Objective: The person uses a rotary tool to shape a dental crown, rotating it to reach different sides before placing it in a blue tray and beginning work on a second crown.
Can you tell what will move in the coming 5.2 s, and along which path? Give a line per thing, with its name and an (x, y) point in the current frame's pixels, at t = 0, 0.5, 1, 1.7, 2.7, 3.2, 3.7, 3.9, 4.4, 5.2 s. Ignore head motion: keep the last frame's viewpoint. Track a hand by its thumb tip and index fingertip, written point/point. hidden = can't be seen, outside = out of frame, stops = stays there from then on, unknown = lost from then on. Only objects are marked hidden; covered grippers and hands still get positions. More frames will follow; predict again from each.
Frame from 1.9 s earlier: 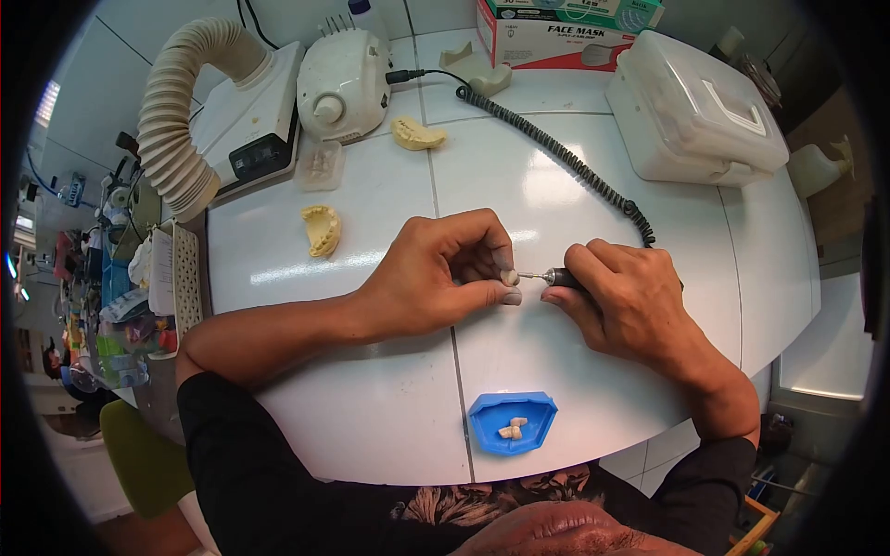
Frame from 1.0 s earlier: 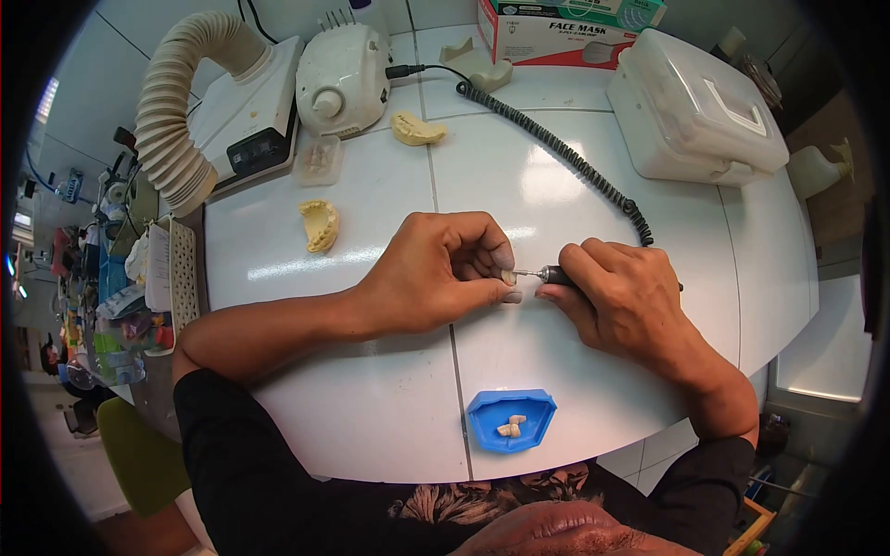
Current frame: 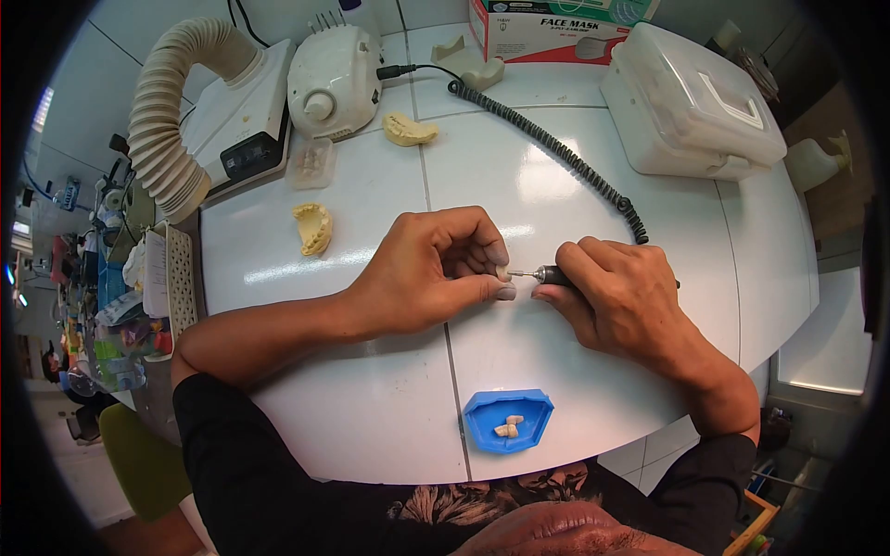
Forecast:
rotary handpiece with coiled cord: (558, 275) (557, 273) (554, 276) (557, 274) (556, 279) (560, 278) (558, 279) (570, 278) (606, 228) (577, 259)
small ivory dental crown: (503, 274) (505, 271) (503, 271) (504, 272) (506, 280) (504, 272) (503, 276) (528, 253) (526, 250) (508, 241)
left hand: (500, 293)/(496, 268) (497, 289)/(486, 271) (503, 290)/(485, 273) (501, 287)/(491, 250) (498, 291)/(500, 243) (497, 286)/(512, 262) (493, 289)/(502, 270) (499, 272)/(498, 241) (512, 264)/(527, 238) (496, 259)/(509, 221)
right hand: (540, 294)/(576, 280) (539, 291)/(576, 280) (536, 291)/(573, 282) (539, 292)/(576, 280) (538, 300)/(572, 286) (540, 296)/(577, 284) (538, 296)/(576, 286) (552, 294)/(583, 279) (597, 240)/(619, 222) (560, 274)/(595, 263)

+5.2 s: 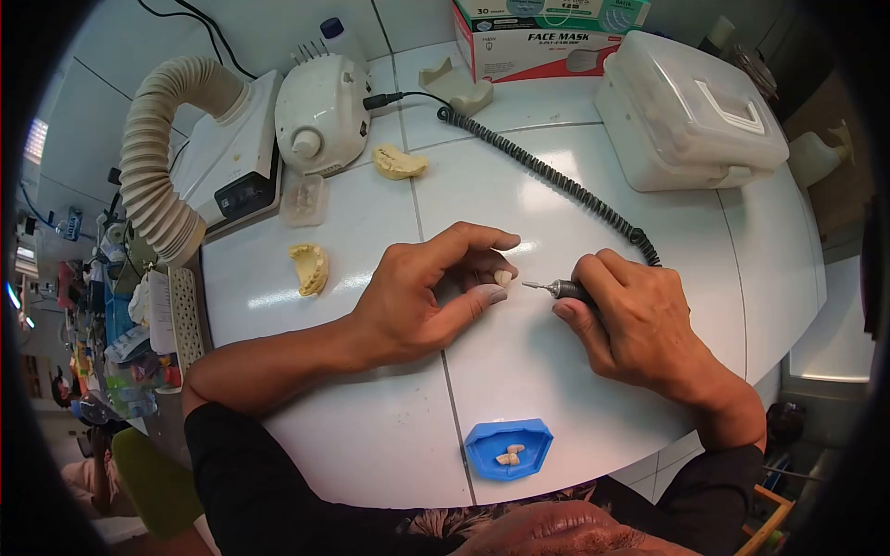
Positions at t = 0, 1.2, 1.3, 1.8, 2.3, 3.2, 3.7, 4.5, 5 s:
small ivory dental crown: (502, 278) (507, 291) (507, 290) (506, 291) (504, 290) (506, 295) stops
left hand: (491, 295)/(503, 256) (496, 310)/(504, 249) (496, 309)/(504, 249) (493, 309)/(505, 248) (493, 310)/(505, 249) (493, 314)/(502, 289) stops

